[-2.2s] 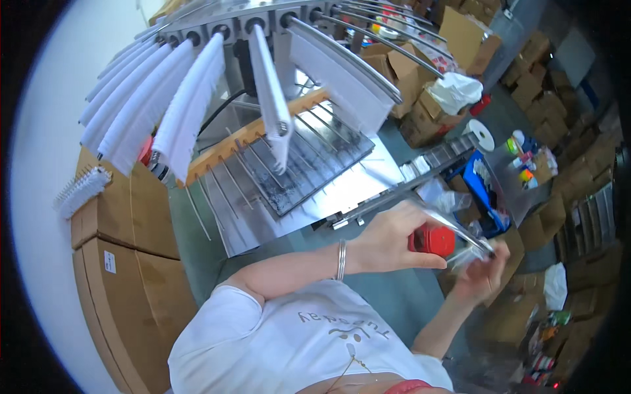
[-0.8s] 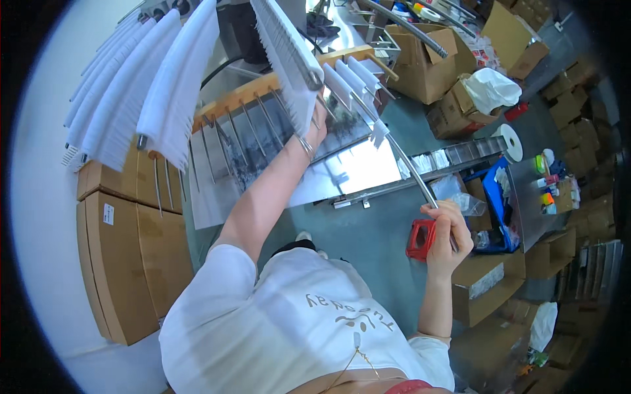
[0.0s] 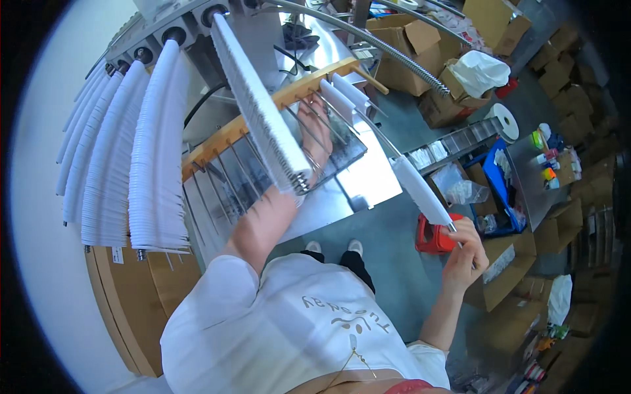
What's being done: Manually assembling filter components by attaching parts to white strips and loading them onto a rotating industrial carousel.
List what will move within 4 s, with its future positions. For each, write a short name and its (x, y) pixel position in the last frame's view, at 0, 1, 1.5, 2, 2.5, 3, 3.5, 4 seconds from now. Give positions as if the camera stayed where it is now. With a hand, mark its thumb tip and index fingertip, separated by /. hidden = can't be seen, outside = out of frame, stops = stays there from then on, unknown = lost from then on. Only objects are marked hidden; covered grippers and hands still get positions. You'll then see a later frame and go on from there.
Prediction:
thin metal rod: (416, 177) (431, 156) (434, 162) (419, 143) (444, 191) (425, 225) (426, 222) (470, 213)
long bunch of white plastic pieces: (420, 192) (428, 163) (429, 171) (412, 149) (438, 191) (418, 222) (416, 219) (466, 212)
left hand: (309, 98)/(314, 95) (365, 123)/(369, 119) (374, 127)/(382, 125) (355, 115)/(355, 106) (407, 119)/(412, 124) (444, 161)/(446, 168) (426, 207)/(420, 205) (445, 277)/(442, 274)
right hand: (470, 241)/(450, 235) (494, 215)/(475, 219) (494, 227)/(475, 226) (485, 203)/(467, 208) (451, 270)/(458, 264) (456, 167)/(446, 168) (451, 162)/(447, 163) (490, 157)/(486, 159)

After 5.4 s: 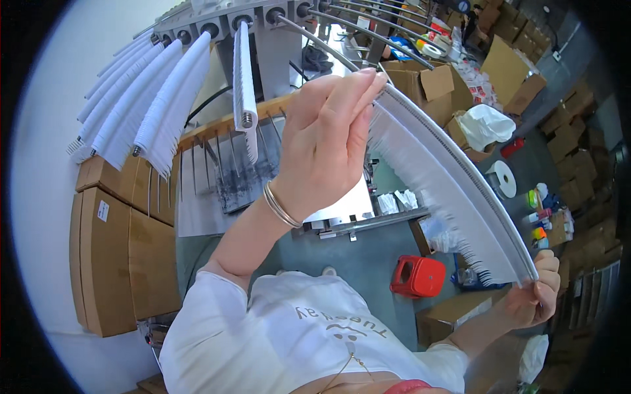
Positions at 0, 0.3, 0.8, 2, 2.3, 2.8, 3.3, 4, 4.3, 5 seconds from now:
thin metal rod: (466, 165) (444, 158) (367, 85) (452, 182) (452, 181) (456, 177) (454, 183) (409, 232) (401, 198) (394, 178)
long bunch of white plastic pieces: (449, 182) (434, 174) (373, 104) (322, 62) (320, 61) (323, 67) (324, 64) (325, 74) stops
left hand: (369, 112)/(394, 86) (353, 100)/(358, 62) (308, 62)/(295, 39) (379, 115)/(366, 113) (382, 118)/(372, 116) (393, 163)/(369, 158) (376, 119)/(364, 121) (445, 213)/(455, 194) (411, 146)/(409, 141) (318, 112)/(326, 110)
right hand: (533, 308)/(537, 287) (514, 302)/(522, 286) (454, 200)/(466, 178) (494, 342)/(497, 293) (493, 336)/(492, 305) (512, 299)/(500, 289) (506, 312)/(495, 300) (462, 212)/(464, 192) (370, 273)/(391, 252) (426, 224)/(415, 226)

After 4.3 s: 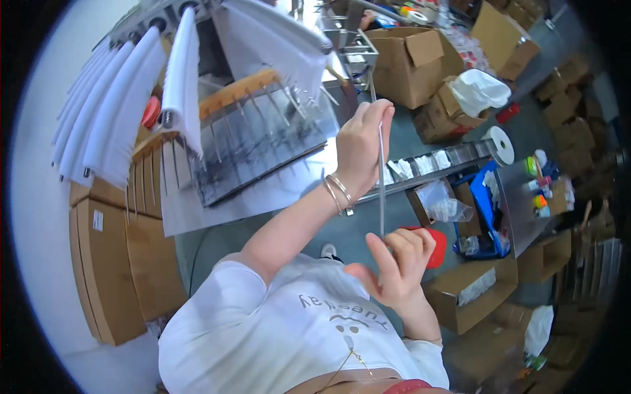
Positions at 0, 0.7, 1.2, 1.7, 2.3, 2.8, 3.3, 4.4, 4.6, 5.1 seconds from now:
thin metal rod: (381, 177) (374, 154) (369, 142) (319, 200) (219, 151) stops
wooden peg rack, mostly bare: (227, 97) (227, 97) (227, 97) (227, 97) (209, 114) (201, 116) (102, 234) (79, 219) stops
short bunch of white plastic pieces: hidden hidden (375, 159) (332, 203) (258, 143) stops
left hand: (391, 115)/(389, 110) (289, 88)/(299, 85) (338, 142)/(343, 135) (272, 205)/(285, 208) (153, 186)/(172, 167) (101, 211)/(121, 180) (151, 283)/(154, 282) (85, 208)/(89, 209) (72, 176)/(75, 176) (70, 193)/(74, 192)
right hand: (355, 262)/(376, 238) (416, 203)/(403, 205) (413, 204)/(403, 208) (378, 200)/(377, 195) (325, 95)/(321, 89) (357, 66)/(348, 62) (136, 219)/(137, 219) (117, 158)/(120, 163) (114, 137)/(117, 145) (112, 144)/(112, 150)

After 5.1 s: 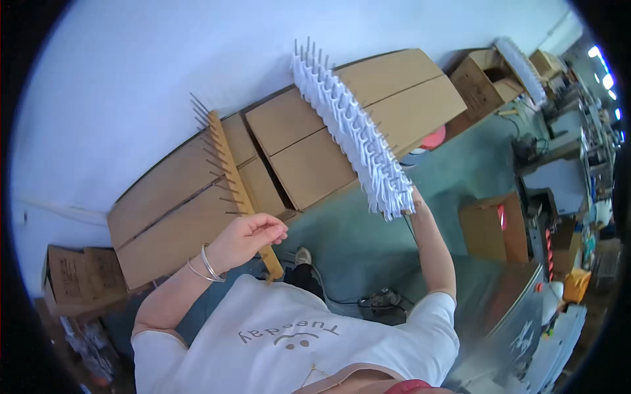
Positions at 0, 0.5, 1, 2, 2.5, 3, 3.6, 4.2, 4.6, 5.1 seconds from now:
wooden peg rack full of white pieces: (363, 128) (391, 117) (450, 214) outside outside outside outside outside outside outside
left hand: (278, 229)/(285, 231) (259, 241)/(268, 241) (269, 200)/(294, 256) outside outside outside outside outside outside outside
right hand: (391, 175)/(381, 172) (415, 172)/(409, 172) (438, 272)/(431, 261) outside outside outside outside outside outside outside

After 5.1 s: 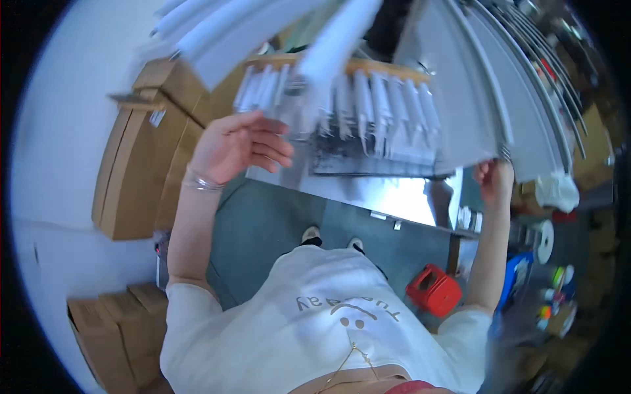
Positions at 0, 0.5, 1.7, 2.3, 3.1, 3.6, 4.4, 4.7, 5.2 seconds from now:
thin metal rod: hidden hidden hidden (369, 155) (367, 218) (419, 285) (494, 343) (501, 337) (504, 336)
wooden peg rack full of white pieces: (355, 94) (357, 99) (369, 96) stops
short bunch of white plastic pieces: (404, 150) (404, 150) (404, 150) (397, 167) (391, 233) (430, 302) (486, 359) (493, 353) (501, 343)
left hand: (246, 111)/(279, 127) (263, 128)/(297, 150) (326, 138)/(322, 116) (323, 149)/(322, 144) (325, 196)/(328, 188) (400, 260)/(408, 256) (505, 317)/(503, 317) (519, 315)/(518, 316) (556, 276)/(552, 276)
right hand: (499, 141)/(487, 150) (503, 146)/(488, 145) (442, 151)/(442, 137) (443, 170)/(444, 160) (437, 255)/(428, 252) (446, 326)/(440, 321) (465, 377)/(467, 372) (463, 371)/(467, 366) (494, 361)/(498, 355)

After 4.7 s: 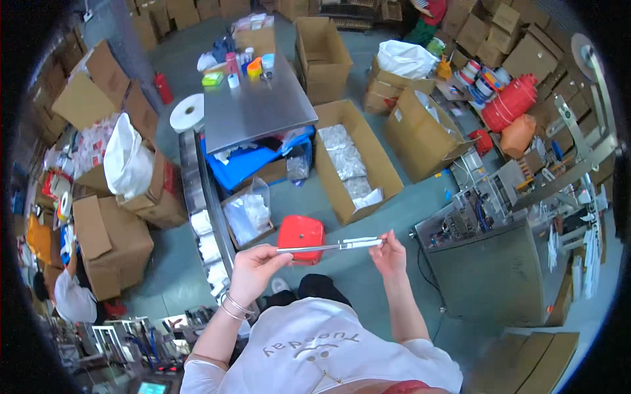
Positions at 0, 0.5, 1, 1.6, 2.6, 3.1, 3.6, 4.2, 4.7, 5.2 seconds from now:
thin metal rod: (330, 246) (321, 182) (258, 160) (208, 165) (222, 280) outside outside hidden hidden hidden
short bunch of white plastic pieces: (360, 243) (336, 185) (260, 160) (222, 156) (252, 259) outside outside outside outside outside
left hand: (286, 257)/(288, 259) (193, 170)/(198, 175) (114, 138)/(116, 141) (133, 174)/(127, 166) (200, 297)/(208, 281) outside unknown
right hand: (394, 229)/(386, 236) (358, 171)/(350, 176) (277, 144)/(265, 147) (244, 138)/(230, 142) (280, 252)/(278, 253) outside outside unknown

